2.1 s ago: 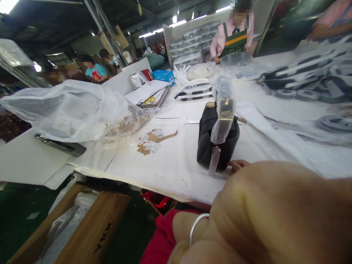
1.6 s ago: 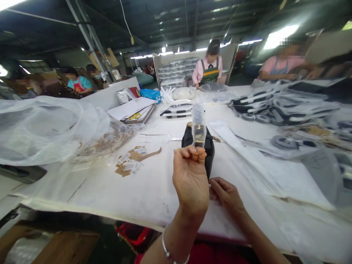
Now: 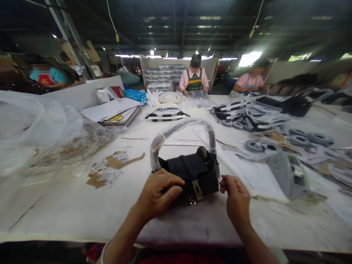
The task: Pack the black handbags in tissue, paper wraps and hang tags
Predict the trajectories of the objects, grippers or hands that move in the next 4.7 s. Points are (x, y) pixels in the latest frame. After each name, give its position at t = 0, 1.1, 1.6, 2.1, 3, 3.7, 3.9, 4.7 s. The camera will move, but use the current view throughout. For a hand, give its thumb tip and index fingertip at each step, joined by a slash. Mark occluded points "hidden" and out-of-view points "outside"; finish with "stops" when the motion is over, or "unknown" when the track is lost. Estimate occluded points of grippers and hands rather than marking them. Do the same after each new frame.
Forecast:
black handbag with gold clasp: (186, 178) (181, 182) (181, 182) (182, 178) (185, 175) (190, 194) (189, 193) (187, 195)
left hand: (181, 189)/(187, 186) (194, 190)/(206, 175) (191, 146)/(190, 150) unknown
right hand: (229, 176)/(225, 179) (222, 178)/(218, 166) (216, 172)/(213, 161) (216, 172)/(214, 148) (197, 155)/(200, 149) (188, 182)/(187, 170) (186, 178)/(181, 176) (182, 180)/(185, 185)

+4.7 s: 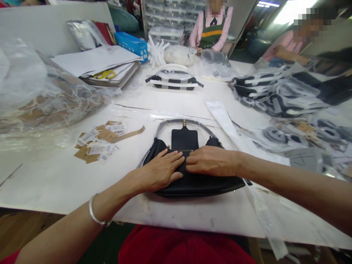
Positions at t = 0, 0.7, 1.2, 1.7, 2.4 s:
black handbag with gold clasp: (187, 172) (188, 170) (188, 168) (187, 163) (188, 163)
left hand: (182, 175)/(186, 160) (181, 170)/(186, 155) (177, 189)/(187, 176) unknown
right hand: (192, 170)/(194, 174) (203, 208)/(195, 170) (198, 198)/(191, 172) (196, 177)/(192, 169) (209, 185)/(212, 179)

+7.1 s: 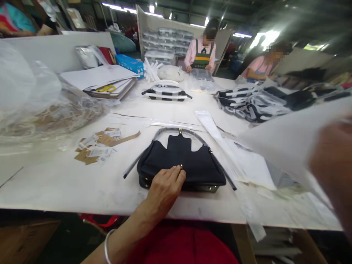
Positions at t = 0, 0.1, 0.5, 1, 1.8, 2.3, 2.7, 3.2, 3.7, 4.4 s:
black handbag with gold clasp: (180, 164) (180, 165) (174, 168) (177, 164) (176, 161) (177, 162) (177, 161) (178, 162) (179, 160) (178, 164)
white tissue sheet: hidden (233, 150) (189, 142) (200, 148) (187, 154) (187, 154) (187, 156) (186, 158) (186, 158) (182, 160)
left hand: (179, 178)/(185, 172) (180, 178)/(185, 172) (178, 178)/(184, 171) (180, 177)/(185, 171) (171, 183)/(178, 174) (173, 179)/(175, 178) (173, 178)/(176, 180) (172, 180)/(176, 182) (172, 179)/(179, 173) (170, 181)/(180, 176)

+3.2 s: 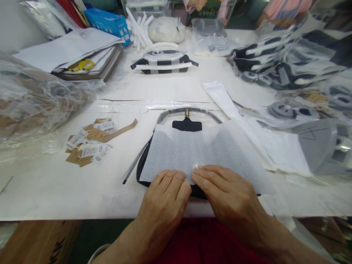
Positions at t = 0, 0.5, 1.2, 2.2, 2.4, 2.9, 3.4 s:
black handbag with gold clasp: (189, 161) (189, 159) (189, 159) (193, 166) (194, 167) (193, 168) (191, 167)
white tissue sheet: (200, 155) (199, 154) (193, 154) (197, 163) (197, 164) (197, 162) (194, 163)
left hand: (183, 190)/(189, 189) (183, 185)/(192, 174) (180, 186)/(193, 177) (183, 193)/(188, 192) (183, 195)/(188, 195) (183, 195)/(192, 188) (191, 188)/(198, 181)
right hand: (206, 185)/(193, 179) (202, 179)/(194, 169) (194, 175)/(189, 172) (195, 185)/(196, 188) (196, 189)/(196, 191) (201, 189)/(198, 192) (209, 175)/(207, 180)

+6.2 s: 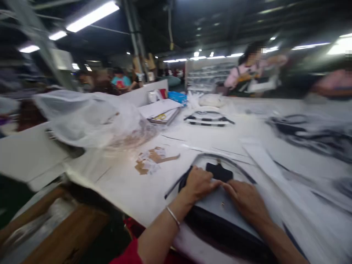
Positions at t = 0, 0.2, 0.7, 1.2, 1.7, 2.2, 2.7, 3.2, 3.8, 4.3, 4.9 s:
left hand: (223, 184)/(210, 182) (219, 180)/(209, 182) (215, 174)/(208, 180) (215, 176)/(209, 176) (215, 178)/(209, 176) (203, 174)/(209, 169) (203, 174)/(209, 176) (202, 174)/(208, 176) (206, 176)/(214, 177) (229, 254)/(230, 227) (228, 254)/(224, 232)
right hand: (227, 187)/(229, 191) (223, 184)/(226, 185) (222, 179)/(229, 188) (226, 179)/(231, 185) (229, 179)/(236, 165) (240, 191)/(233, 185) (228, 197)/(222, 190) (229, 212)/(223, 202) (226, 212)/(223, 209) (225, 210)/(222, 210) (223, 215)/(228, 222)

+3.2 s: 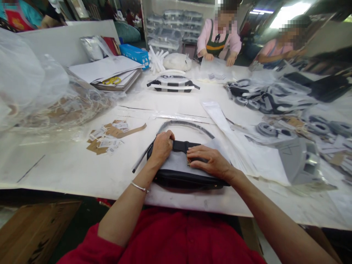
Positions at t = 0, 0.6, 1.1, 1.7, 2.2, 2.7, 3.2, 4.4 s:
black handbag with gold clasp: (186, 163) (186, 163) (186, 162) (184, 163) (186, 161) (192, 154) (190, 144) (187, 149)
white tissue sheet: (186, 161) (187, 161) (186, 159) (185, 160) (187, 157) (194, 150) (192, 140) (189, 146)
left hand: (168, 140)/(174, 140) (171, 142)/(179, 140) (190, 194)/(192, 176) (190, 194)/(187, 181) (186, 189)/(191, 171) (179, 168)/(182, 159) (184, 151)/(189, 146) (178, 165)/(191, 158)
right hand: (191, 165)/(186, 159) (189, 166)/(186, 165) (188, 164)/(186, 166) (186, 169)/(190, 172) (191, 163)/(194, 168) (201, 177)/(197, 160) (198, 151)/(194, 146) (197, 165)/(195, 153)

